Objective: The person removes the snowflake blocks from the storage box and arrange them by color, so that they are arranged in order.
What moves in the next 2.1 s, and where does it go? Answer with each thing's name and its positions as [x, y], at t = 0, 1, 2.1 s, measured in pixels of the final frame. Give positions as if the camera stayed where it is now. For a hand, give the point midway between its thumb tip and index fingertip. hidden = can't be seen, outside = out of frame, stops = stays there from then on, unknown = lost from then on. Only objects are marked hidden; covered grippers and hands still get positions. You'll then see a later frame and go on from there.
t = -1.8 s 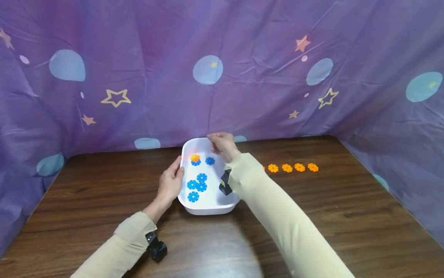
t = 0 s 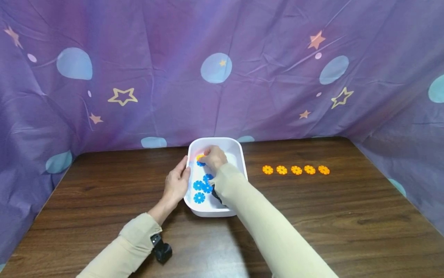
orange snowflake block: [201, 158] [201, 159] [203, 141]
right hand: [210, 158] [212, 159] [213, 141]

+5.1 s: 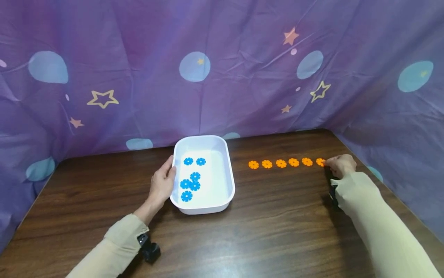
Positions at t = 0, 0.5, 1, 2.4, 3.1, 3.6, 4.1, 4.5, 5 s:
blue snowflake block: [187, 196] [187, 196] [187, 196] [187, 196] [186, 198] [188, 192] [239, 159] [257, 173] [258, 177]
right hand: [347, 187] [303, 149] [235, 154] [195, 194] [195, 196] [198, 188] [246, 159] [265, 170] [265, 174]

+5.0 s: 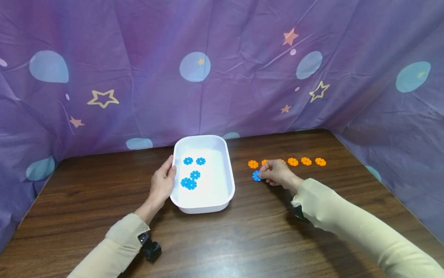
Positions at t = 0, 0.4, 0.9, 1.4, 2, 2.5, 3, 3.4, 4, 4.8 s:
blue snowflake block: [191, 185] [191, 185] [191, 185] [191, 185] [191, 185] [190, 184] [190, 184] [190, 184] [190, 183] [226, 158]
right hand: [265, 173] [264, 174] [264, 172] [238, 161] [203, 175] [200, 182] [200, 183] [201, 183] [200, 178] [236, 156]

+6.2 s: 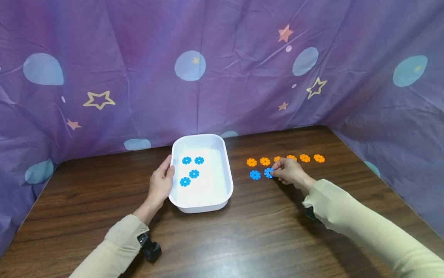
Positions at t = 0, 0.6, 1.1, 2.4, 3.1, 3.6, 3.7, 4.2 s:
right hand: [277, 171] [277, 172] [276, 171] [195, 177] [193, 181] stops

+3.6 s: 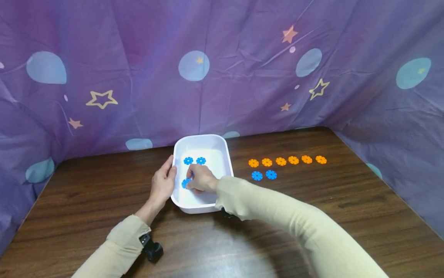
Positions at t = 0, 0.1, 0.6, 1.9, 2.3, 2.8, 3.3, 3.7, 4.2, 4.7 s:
blue snowflake block: [187, 184] [187, 184] [186, 185] [223, 160] [251, 161] [278, 166] [286, 172] stops
right hand: [195, 182] [195, 182] [194, 182] [232, 158] [259, 159] [284, 163] [292, 169] stops

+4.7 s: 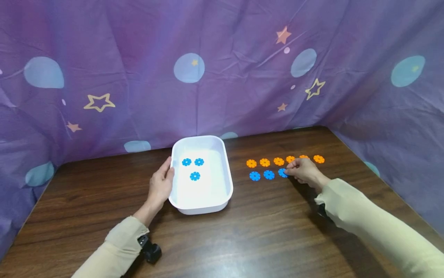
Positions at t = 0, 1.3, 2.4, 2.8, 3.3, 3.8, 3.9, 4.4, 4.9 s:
blue snowflake block: [195, 176] [195, 176] [194, 176] [194, 176] [194, 177] [192, 172] [192, 170] [212, 158] [252, 157]
right hand: [290, 170] [203, 164] [203, 175] [203, 176] [204, 176] [202, 170] [202, 168] [223, 157] [261, 155]

